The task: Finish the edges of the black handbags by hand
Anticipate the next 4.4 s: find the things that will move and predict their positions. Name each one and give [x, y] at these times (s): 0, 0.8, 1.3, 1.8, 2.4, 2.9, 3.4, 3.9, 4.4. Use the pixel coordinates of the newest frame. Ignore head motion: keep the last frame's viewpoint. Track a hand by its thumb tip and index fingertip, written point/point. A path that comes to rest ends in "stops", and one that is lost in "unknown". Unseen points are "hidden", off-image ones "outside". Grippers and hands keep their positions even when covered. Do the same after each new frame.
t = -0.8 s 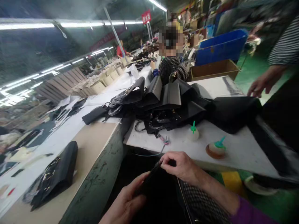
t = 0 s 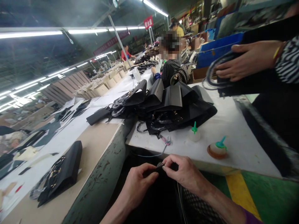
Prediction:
black handbag: [159, 199] [161, 196] [164, 193] [165, 194] [168, 197] outside [200, 216] [203, 221] [203, 219]
left hand: [158, 173]/[161, 170] [163, 173]/[163, 172] [164, 170]/[163, 174] [165, 172]/[164, 175] [170, 166]/[175, 166] [172, 184]/[179, 182] [167, 178]/[175, 173] [178, 190]/[180, 188] [196, 193]/[192, 194]
right hand: [166, 166]/[167, 169] [167, 168]/[168, 171] [171, 169]/[173, 172] [172, 167]/[175, 170] outside/[188, 171] outside/[221, 193] [240, 213]/[219, 199] [245, 215]/[226, 206] [239, 211]/[220, 201]

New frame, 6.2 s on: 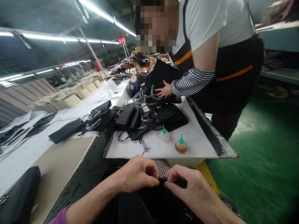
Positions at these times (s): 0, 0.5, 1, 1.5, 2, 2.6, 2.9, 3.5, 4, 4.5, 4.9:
black handbag: [152, 204] [164, 205] [166, 207] [151, 210] [150, 197] [160, 202] [166, 205] [179, 214] [174, 207] [175, 204] [178, 207]
left hand: [158, 185]/[157, 183] [158, 185]/[161, 184] [161, 185]/[161, 187] [184, 201]/[182, 200] [146, 175]/[147, 173] [152, 180]/[153, 178] [157, 181]/[155, 182] [173, 188]/[172, 189] [170, 183]/[169, 185] [172, 180]/[169, 181] [173, 179]/[170, 181]
right hand: [168, 181]/[170, 184] [184, 188]/[182, 196] [188, 189]/[180, 190] [182, 201]/[181, 204] unknown

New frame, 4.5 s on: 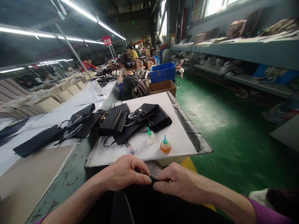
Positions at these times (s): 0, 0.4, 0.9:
black handbag: [152, 207] [156, 208] [162, 209]
right hand: [156, 187]/[174, 192] [163, 185]/[171, 191] [171, 194]/[175, 199]

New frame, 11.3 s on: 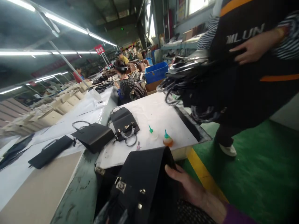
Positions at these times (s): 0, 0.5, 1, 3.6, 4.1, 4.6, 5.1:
black handbag: [143, 187] [155, 186] [156, 207] [144, 190] [136, 208] [138, 207] [139, 203]
right hand: [165, 164]/[154, 161] [163, 166]/[157, 166] [165, 183]/[163, 186] [143, 175]/[144, 172] [129, 176]/[134, 176] [126, 175]/[131, 176] [129, 173]/[133, 176]

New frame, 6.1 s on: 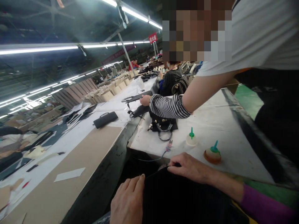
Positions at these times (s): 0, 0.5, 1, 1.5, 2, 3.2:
black handbag: [180, 200] [184, 200] [188, 200] [192, 198] [187, 198] [188, 202]
left hand: [137, 187]/[145, 175] [152, 177]/[151, 184] [160, 172]/[165, 172] [161, 176]/[165, 178] [159, 175]/[163, 176] [158, 176]/[164, 173]
right hand: [169, 169]/[174, 175] [170, 171]/[174, 176] [168, 171]/[170, 175] [177, 175]/[179, 176] [176, 171]/[177, 173] [180, 182]/[177, 180]

